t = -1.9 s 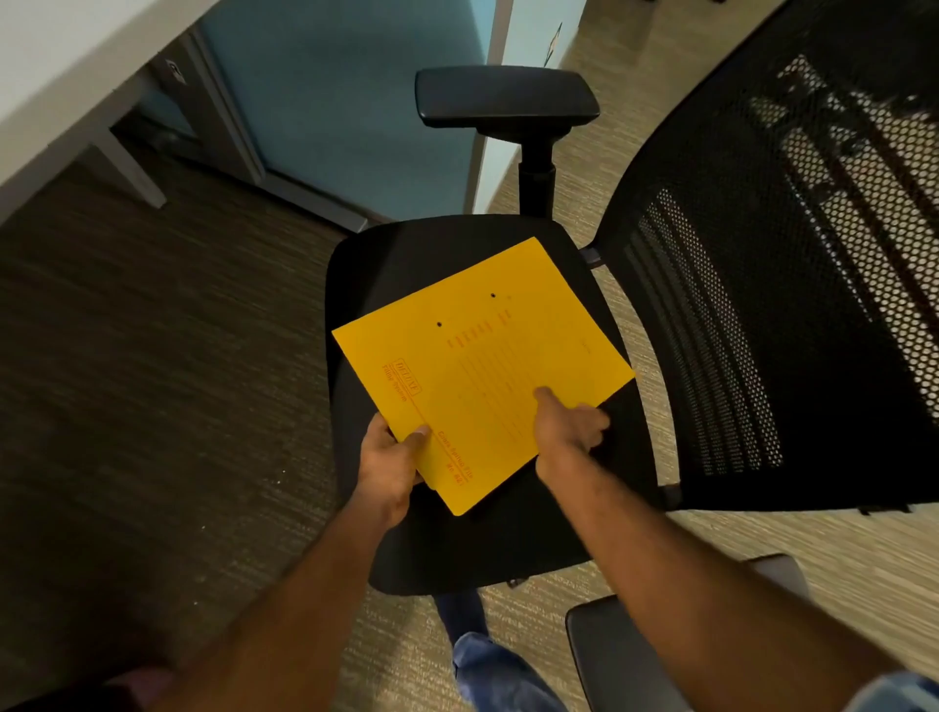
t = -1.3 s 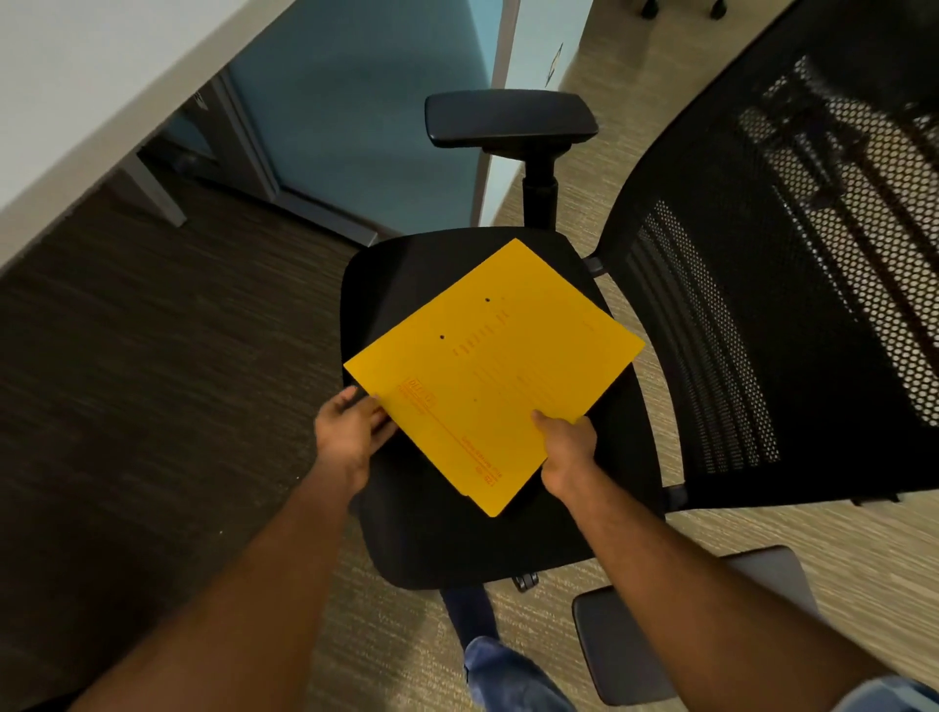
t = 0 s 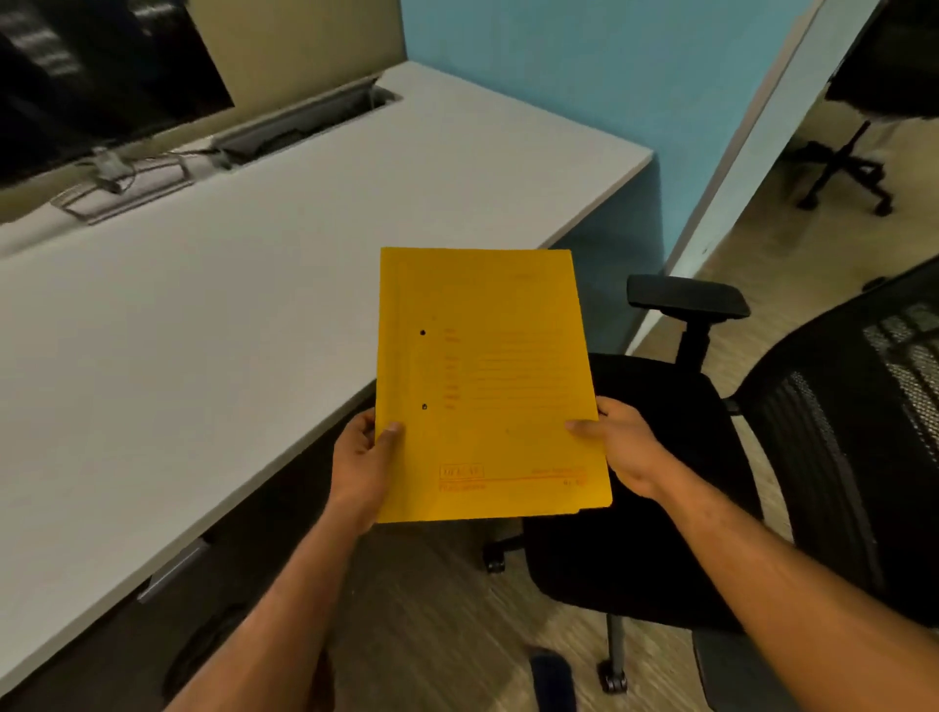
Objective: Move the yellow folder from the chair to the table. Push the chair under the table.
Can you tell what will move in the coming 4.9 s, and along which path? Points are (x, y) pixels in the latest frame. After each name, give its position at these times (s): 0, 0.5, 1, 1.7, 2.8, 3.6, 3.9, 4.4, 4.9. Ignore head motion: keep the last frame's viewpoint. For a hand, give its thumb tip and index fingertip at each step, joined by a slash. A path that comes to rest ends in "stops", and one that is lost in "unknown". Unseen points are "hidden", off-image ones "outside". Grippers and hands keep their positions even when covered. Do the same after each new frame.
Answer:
yellow folder: (487, 382) (251, 408) (123, 405) (29, 388) outside stops
left hand: (394, 420)/(393, 411) (148, 486)/(147, 472) (35, 521)/(8, 499) outside outside outside outside (59, 340)/(47, 326) (202, 343)/(195, 326)
right hand: (567, 425)/(563, 405) (371, 447)/(380, 401) (268, 418)/(270, 366) (165, 374)/(163, 333) (14, 316)/(34, 287) (24, 341)/(44, 312) (57, 324)/(72, 296) (188, 308)/(201, 284) (316, 325)/(327, 301)

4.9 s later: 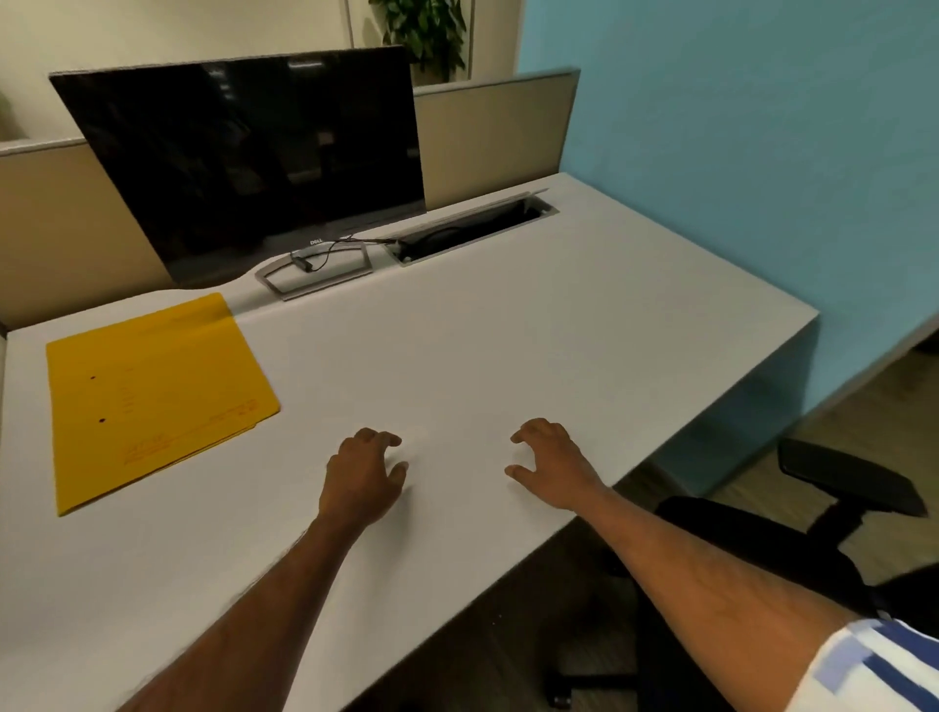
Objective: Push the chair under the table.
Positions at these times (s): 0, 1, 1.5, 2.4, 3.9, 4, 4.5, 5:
black mesh-back office chair: (800, 580) (800, 580) (800, 580) outside outside outside outside outside
left hand: (403, 463)/(396, 440) (699, 641)/(695, 595) outside outside outside outside outside outside
right hand: (508, 465)/(515, 436) (845, 670)/(849, 631) outside outside outside outside outside outside

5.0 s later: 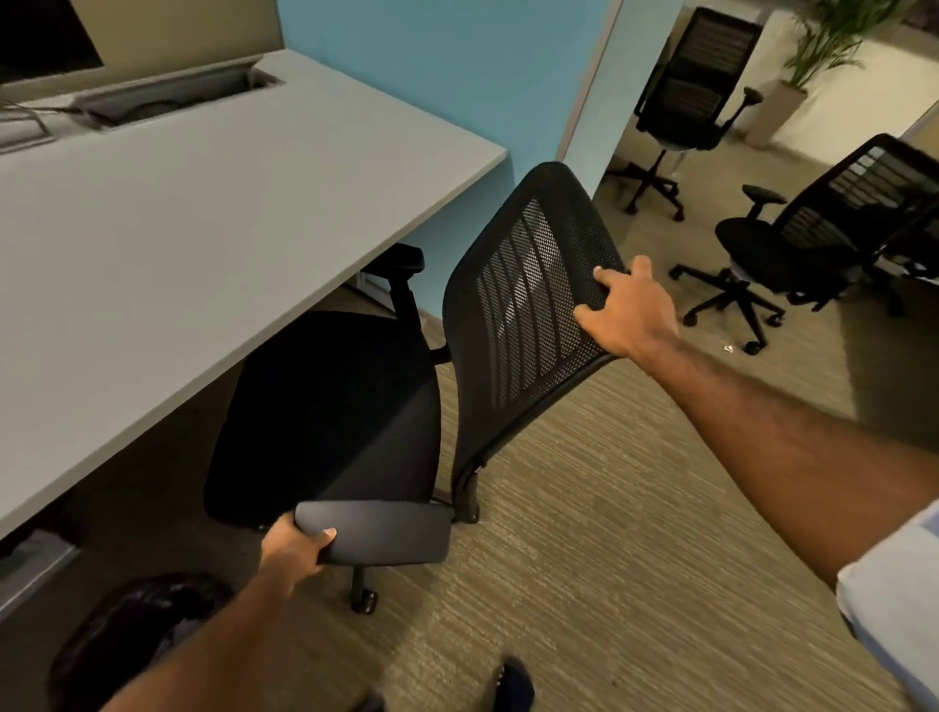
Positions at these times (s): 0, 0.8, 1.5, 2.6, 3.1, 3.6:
black mesh-back office chair: (428, 404) (382, 381) (396, 378) (354, 399) (332, 383) (313, 371)
left hand: (335, 534)/(308, 523) (306, 446)/(278, 428) (519, 289)/(470, 279) (410, 327)/(340, 330) (380, 289)/(314, 322) (336, 276)/(278, 301)
right hand: (575, 305)/(599, 270) (458, 282)/(468, 268) (503, 241)/(480, 239) (439, 228)/(455, 254) (406, 207)/(431, 233) (377, 196)/(407, 223)

